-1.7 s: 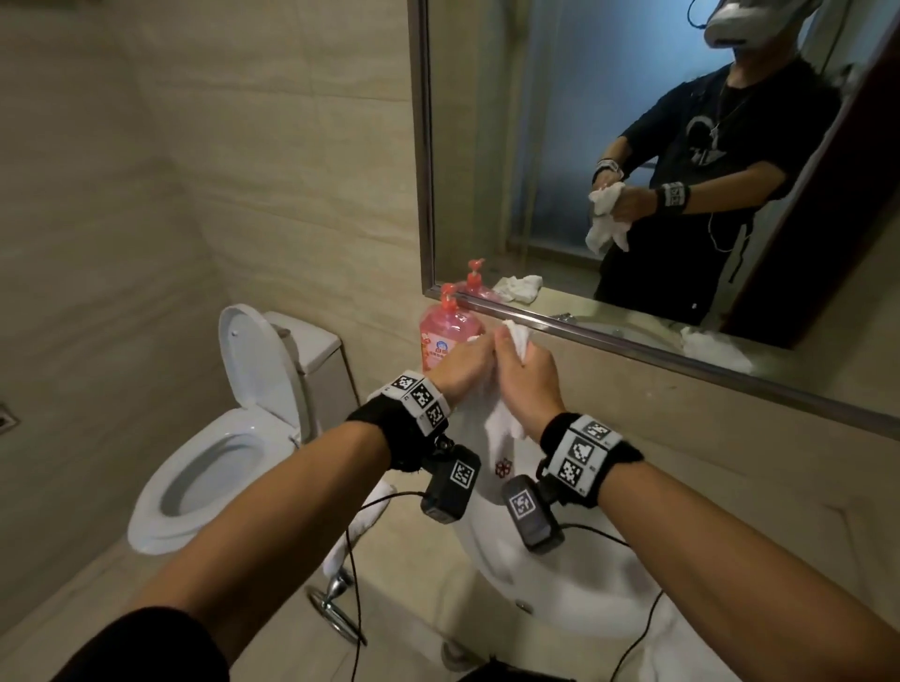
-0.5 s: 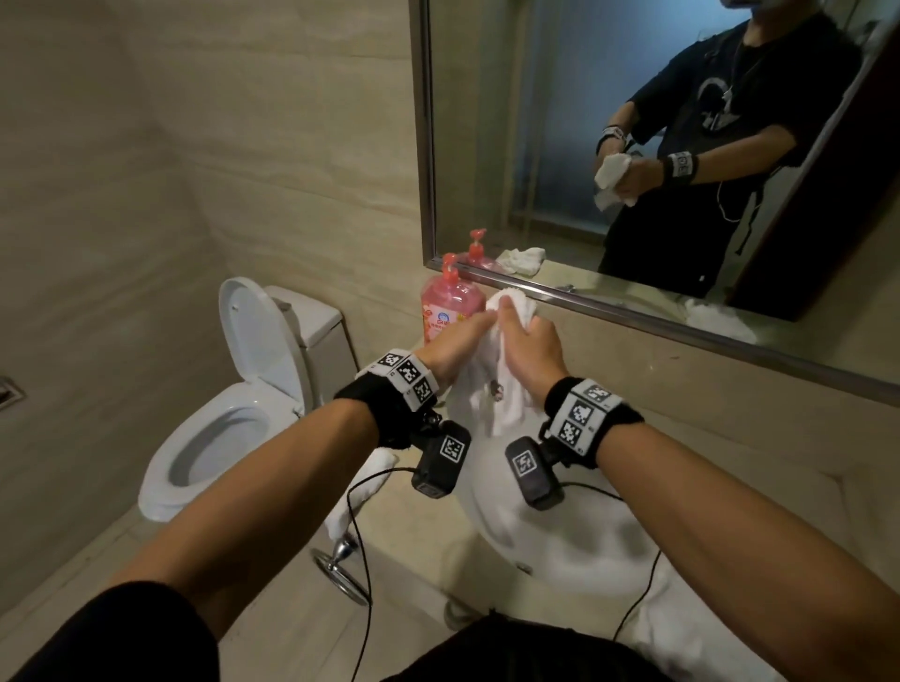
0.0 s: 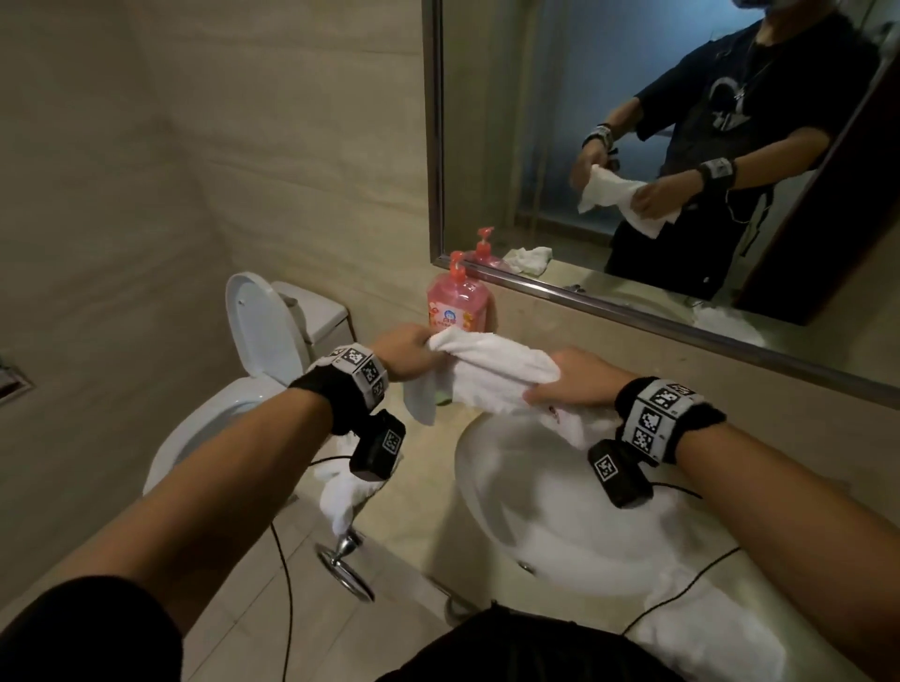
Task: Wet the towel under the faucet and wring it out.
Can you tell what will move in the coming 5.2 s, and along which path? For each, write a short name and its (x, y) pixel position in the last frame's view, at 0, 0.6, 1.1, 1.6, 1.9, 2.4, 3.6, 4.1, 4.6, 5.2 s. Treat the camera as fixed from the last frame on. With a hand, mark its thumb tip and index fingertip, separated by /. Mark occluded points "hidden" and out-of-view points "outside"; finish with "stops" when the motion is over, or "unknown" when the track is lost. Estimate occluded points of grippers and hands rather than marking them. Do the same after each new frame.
white towel with red emblem: (495, 373) (507, 344) (494, 367) (485, 393) (500, 381) (479, 375) (496, 363) (484, 382) (491, 363) (494, 358)
left hand: (451, 355)/(444, 357) (501, 305)/(513, 337) (458, 393)/(449, 345) (468, 360)/(458, 366) (469, 301)/(469, 332) (486, 285)/(496, 312) (507, 291)/(517, 314) (463, 375)/(459, 373) (495, 292)/(509, 318) (459, 378)/(453, 346)
right hand: (526, 398)/(531, 392) (519, 303)/(515, 307) (500, 383)/(533, 343) (519, 362)/(526, 376) (529, 314)/(529, 330) (487, 284)/(474, 312) (512, 281)/(499, 317) (498, 365)/(511, 350) (490, 305)/(486, 319) (492, 332)/(502, 336)

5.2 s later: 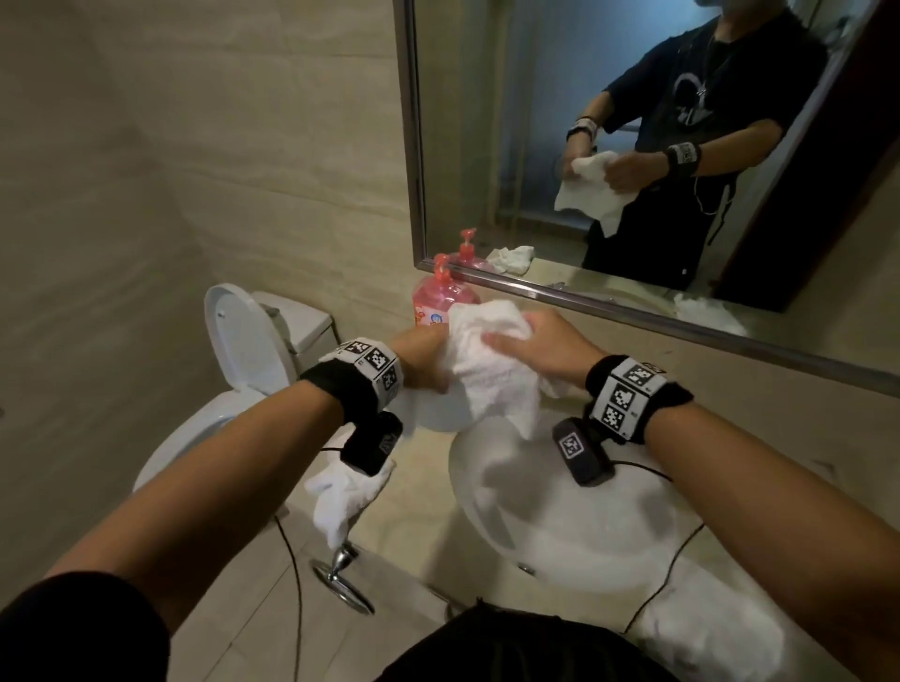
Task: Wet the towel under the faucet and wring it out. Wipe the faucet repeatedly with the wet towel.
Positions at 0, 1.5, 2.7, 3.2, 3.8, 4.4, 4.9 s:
white towel with red emblem: (485, 361) (480, 372) (486, 397) (535, 423) (529, 410) (498, 417) (516, 425)
left hand: (450, 383)/(442, 351) (446, 367)/(440, 360) (487, 401)/(461, 413) (510, 413)/(500, 420) (520, 401)/(512, 401) (487, 384)/(480, 399) (504, 401)/(507, 411)
right hand: (482, 335)/(492, 339) (510, 402)/(517, 392) (500, 406)/(505, 411) (555, 395)/(541, 393) (541, 371)/(530, 363) (499, 405)/(494, 396) (516, 404)/(511, 402)

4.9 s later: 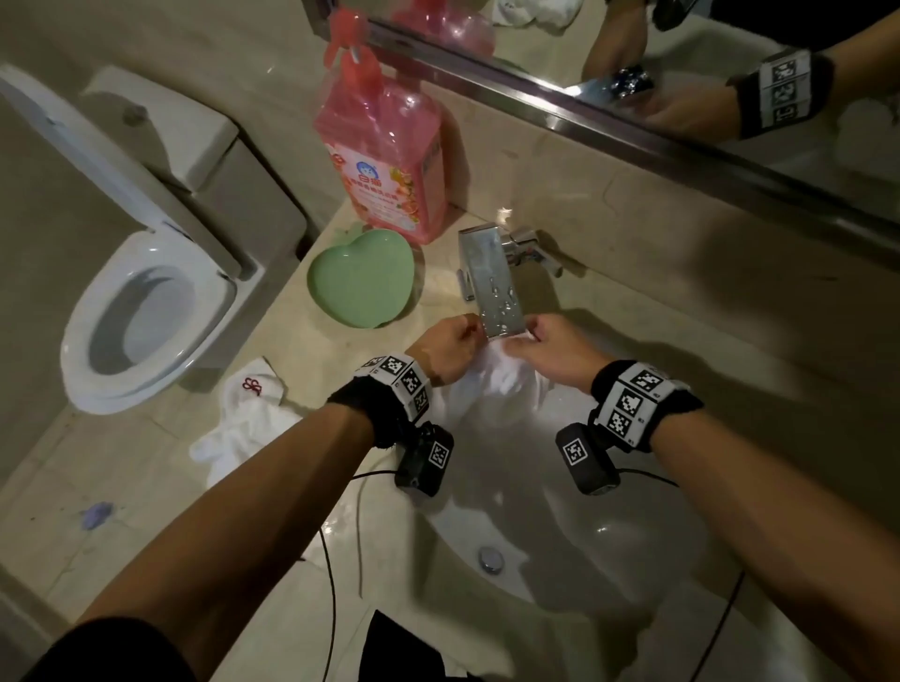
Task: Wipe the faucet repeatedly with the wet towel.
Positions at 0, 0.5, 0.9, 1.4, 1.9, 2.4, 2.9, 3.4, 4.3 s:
white towel with red emblem: (499, 375) (511, 366) (486, 370) (518, 369) (496, 371) (524, 373) (505, 375) (503, 369) (511, 373)
left hand: (484, 333)/(490, 343) (481, 335)/(494, 332) (469, 329)/(463, 346) (490, 346)/(504, 354) (468, 346)/(471, 351) (517, 335)/(520, 352) (477, 330)/(477, 347) (470, 344)/(472, 347) (484, 351)/(491, 342)
right hand: (502, 343)/(494, 338) (522, 336)/(519, 332) (489, 332)/(485, 347) (524, 314)/(521, 335) (492, 333)/(488, 334) (510, 358)/(518, 365) (483, 361)/(487, 354) (493, 337)/(483, 329) (514, 333)/(517, 353)

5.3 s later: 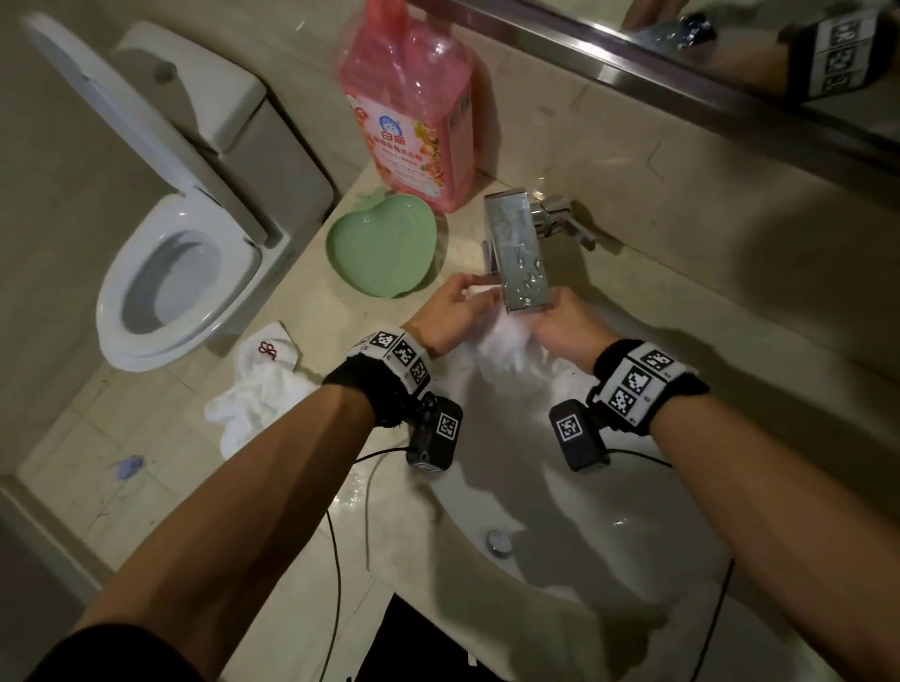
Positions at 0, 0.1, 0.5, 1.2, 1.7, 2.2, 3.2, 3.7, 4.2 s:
white towel with red emblem: (508, 345) (513, 342) (547, 349) (536, 336) (515, 347) (537, 357) (550, 337) (579, 312) (527, 338)
left hand: (492, 291)/(489, 287) (493, 309)/(490, 316) (556, 314)/(555, 317) (493, 298)/(477, 321) (488, 331)/(482, 321) (542, 320)/(546, 306) (532, 337)/(556, 302) (512, 317)/(522, 323) (532, 331)/(534, 316)
right hand: (515, 312)/(512, 310) (526, 308)/(521, 300) (531, 337)/(533, 340) (552, 300)/(549, 294) (521, 308)/(512, 303) (537, 346)/(549, 343) (554, 293)/(545, 300) (609, 247)/(602, 252) (500, 347)/(496, 326)

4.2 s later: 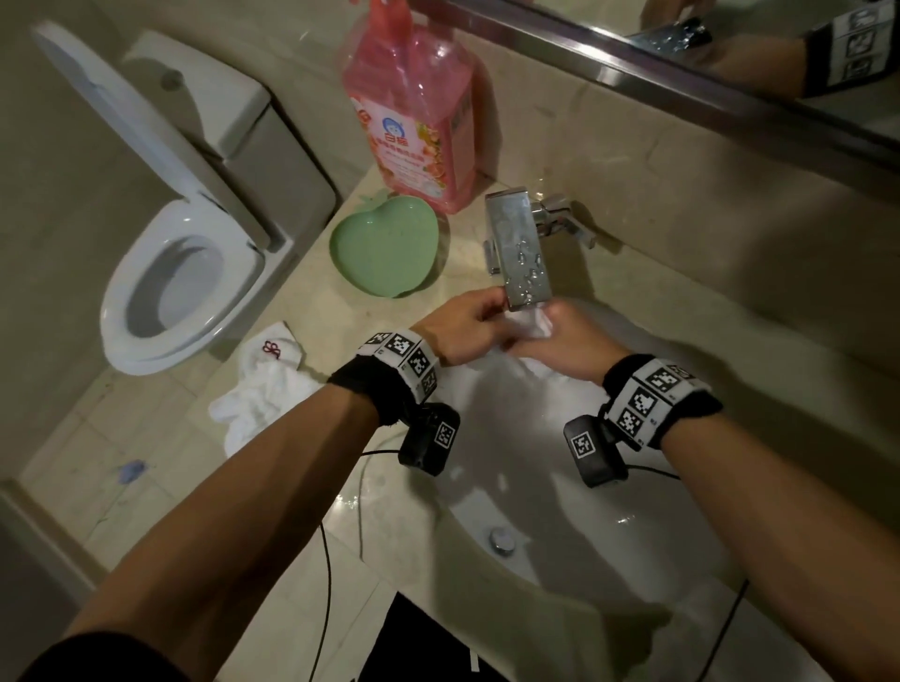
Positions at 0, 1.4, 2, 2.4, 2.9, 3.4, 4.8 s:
white towel with red emblem: (529, 335) (529, 354) (527, 362) (527, 357) (530, 343) (532, 337) (482, 348)
left hand: (534, 327)/(536, 313) (501, 316)/(499, 336) (515, 330)/(528, 330) (486, 350)/(494, 325) (478, 314)/(480, 313) (494, 315)/(485, 323) (447, 291)/(451, 308)
right hand: (503, 344)/(499, 324) (575, 317)/(557, 308) (518, 364)/(523, 307) (554, 340)/(528, 322) (587, 307)/(552, 299) (605, 302)/(595, 311) (536, 298)/(523, 294)

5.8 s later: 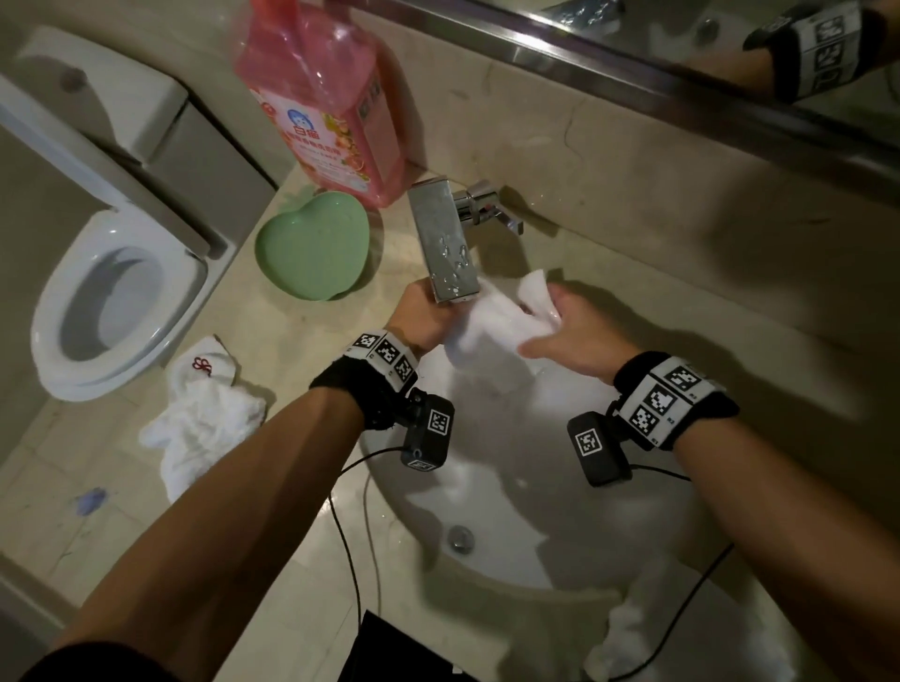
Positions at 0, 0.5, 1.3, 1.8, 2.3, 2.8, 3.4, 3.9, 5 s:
white towel with red emblem: (498, 326) (459, 348) (514, 349) (444, 330) (429, 327) (483, 328) (491, 329) (415, 343) (489, 330)
left hand: (477, 293)/(475, 300) (425, 353)/(435, 336) (483, 320)/(484, 312) (413, 314)/(402, 306) (388, 328)/(369, 317) (439, 289)/(439, 292) (440, 284)/(454, 290) (379, 297)/(376, 312) (463, 328)/(466, 299)
right hand: (516, 344)/(530, 295) (459, 321)/(474, 322) (530, 372)/(532, 336) (472, 303)/(477, 300) (445, 322)/(460, 320) (506, 281)/(514, 297) (525, 293)/(522, 300) (442, 306)/(438, 316) (503, 353)/(510, 323)

